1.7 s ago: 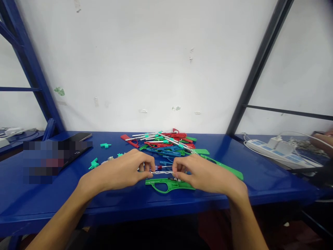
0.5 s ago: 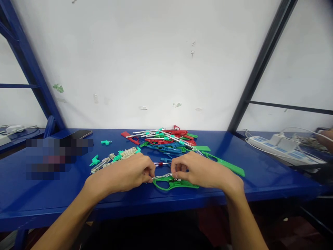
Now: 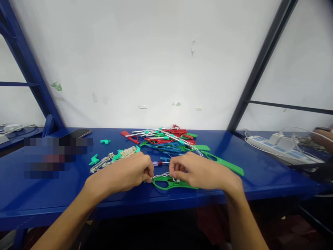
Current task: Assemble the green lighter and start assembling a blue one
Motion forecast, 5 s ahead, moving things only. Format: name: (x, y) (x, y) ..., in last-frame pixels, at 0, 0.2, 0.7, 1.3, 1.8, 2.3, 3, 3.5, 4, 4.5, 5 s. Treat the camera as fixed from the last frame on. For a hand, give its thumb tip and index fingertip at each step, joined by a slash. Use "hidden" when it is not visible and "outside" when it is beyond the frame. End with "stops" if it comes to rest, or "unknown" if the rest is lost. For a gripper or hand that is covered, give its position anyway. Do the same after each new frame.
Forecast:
metal nozzle tube with white wires and igniter: (152, 178) (152, 179) (152, 178) (143, 179) (143, 179) (146, 178) (171, 172) (172, 172) (171, 170) (173, 168) (174, 168)
teal plastic trigger: hidden hidden hidden hidden (140, 171) (157, 167) (165, 176) (167, 175) (167, 176) (168, 172) (169, 170)
left hand: (146, 177)/(149, 181) (146, 178)/(148, 181) (145, 177)/(148, 181) (141, 153)/(142, 155) (136, 171)/(140, 170) (151, 165)/(156, 169) (160, 174)/(162, 179) (160, 174)/(164, 178) (159, 173)/(164, 177) (163, 171)/(164, 175) (158, 168)/(165, 172)
right hand: (172, 174)/(175, 180) (172, 174)/(175, 179) (174, 181)/(174, 175) (178, 186)/(181, 185) (179, 183)/(182, 184) (176, 179)/(181, 182) (172, 175)/(180, 178) (175, 174)/(180, 177) (177, 173)/(179, 174) (177, 172)/(178, 173) (179, 171)/(177, 173)

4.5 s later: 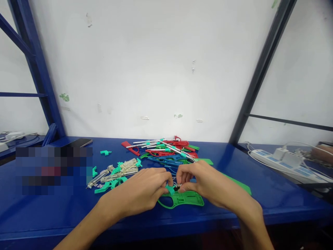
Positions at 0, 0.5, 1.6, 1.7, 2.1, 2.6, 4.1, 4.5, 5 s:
metal nozzle tube with white wires and igniter: (175, 185) (177, 185) (179, 183) (179, 183) (179, 184) (180, 187) (176, 194) stops
teal plastic trigger: (170, 190) (171, 187) (173, 187) (173, 187) (174, 187) (175, 190) (170, 199) (170, 198) (173, 196)
left hand: (165, 188)/(166, 193) (160, 184)/(168, 190) (164, 181)/(173, 187) (164, 181)/(173, 186) (163, 181)/(173, 187) (163, 183)/(172, 190) (164, 192)/(166, 202) (163, 196)/(167, 202) (171, 194)/(170, 196)
right hand: (180, 190)/(181, 191) (183, 188)/(180, 191) (181, 187)/(180, 189) (181, 188)/(181, 189) (182, 187)/(181, 188) (181, 196)/(183, 192) (180, 211)/(184, 200) stops

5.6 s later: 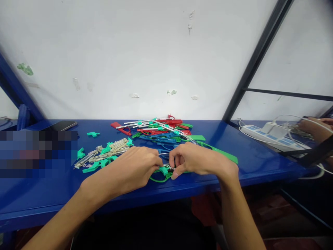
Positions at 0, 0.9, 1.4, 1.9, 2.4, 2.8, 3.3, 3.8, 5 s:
metal nozzle tube with white wires and igniter: (168, 167) (167, 167) (167, 167) (167, 170) (167, 170) (167, 170) (167, 170) (167, 170) (130, 174)
left hand: (154, 165)/(160, 175) (155, 166)/(157, 175) (155, 167)/(155, 177) (152, 169)/(155, 178) (151, 173)/(155, 177) (148, 170)/(152, 179) (147, 170)/(155, 180) (150, 169)/(158, 178) (146, 170)/(160, 176)
right hand: (171, 181)/(175, 172) (173, 174)/(174, 175) (173, 175)/(175, 175) (173, 179)/(175, 175) (172, 180)/(175, 175) (173, 180)/(177, 175) (173, 179)/(176, 175) (174, 178)/(175, 176) (171, 175)/(174, 176)

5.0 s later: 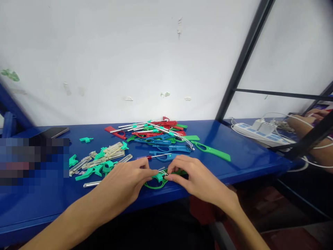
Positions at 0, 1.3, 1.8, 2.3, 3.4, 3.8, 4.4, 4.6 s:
green lighter shell half: (166, 179) (166, 179) (166, 179) (166, 178) (174, 183) (175, 182) (179, 182) (178, 181)
metal nozzle tube with white wires and igniter: (125, 178) (132, 176) (133, 176) (132, 175) (132, 181) stops
teal plastic trigger: (159, 177) (159, 177) (159, 178) (159, 178) (165, 186) (167, 186) stops
left hand: (141, 173)/(156, 178) (150, 177)/(156, 181) (150, 178)/(157, 182) (150, 179)/(156, 182) (152, 178)/(159, 182) (157, 181)/(159, 187) (162, 181)/(165, 182) (158, 180)/(166, 181)
right hand: (166, 177)/(169, 178) (171, 179)/(168, 179) (171, 180)/(168, 180) (168, 181)/(169, 183) (174, 189)/(173, 186) (173, 189)/(173, 188) (174, 189)/(176, 185) (175, 190)/(174, 181)

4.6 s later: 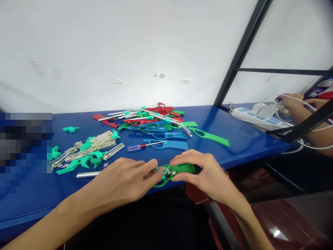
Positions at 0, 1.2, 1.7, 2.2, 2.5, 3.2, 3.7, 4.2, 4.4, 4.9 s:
left hand: (151, 172)/(162, 171) (145, 167)/(161, 172) (153, 169)/(162, 171) (155, 169)/(161, 173) (150, 167)/(161, 173) (148, 166)/(163, 171) (152, 167)/(164, 171) stops
right hand: (170, 179)/(170, 171) (171, 178)/(166, 174) (171, 176)/(164, 174) (172, 175)/(164, 172) (172, 175)/(165, 173) (173, 174)/(166, 170) (172, 174)/(168, 171) (172, 170)/(168, 171) (173, 169)/(169, 172) (171, 173)/(170, 173)

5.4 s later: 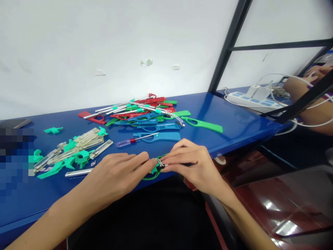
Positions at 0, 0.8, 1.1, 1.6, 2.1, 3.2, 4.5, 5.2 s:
metal nozzle tube with white wires and igniter: (115, 168) (116, 168) (115, 168) (115, 168) (114, 167) (141, 162) (122, 171) (124, 171)
left hand: (141, 165)/(154, 164) (139, 164)/(155, 163) (139, 163)/(155, 162) (139, 163)/(154, 164) (140, 163)/(153, 164) (131, 165)/(143, 159) (112, 174)/(129, 168) (102, 175)/(130, 173)
right hand: (161, 167)/(158, 169) (165, 163)/(160, 165) (164, 161)/(163, 163) (167, 167)/(164, 172) (169, 169)/(163, 170) (169, 166)/(161, 164) stops

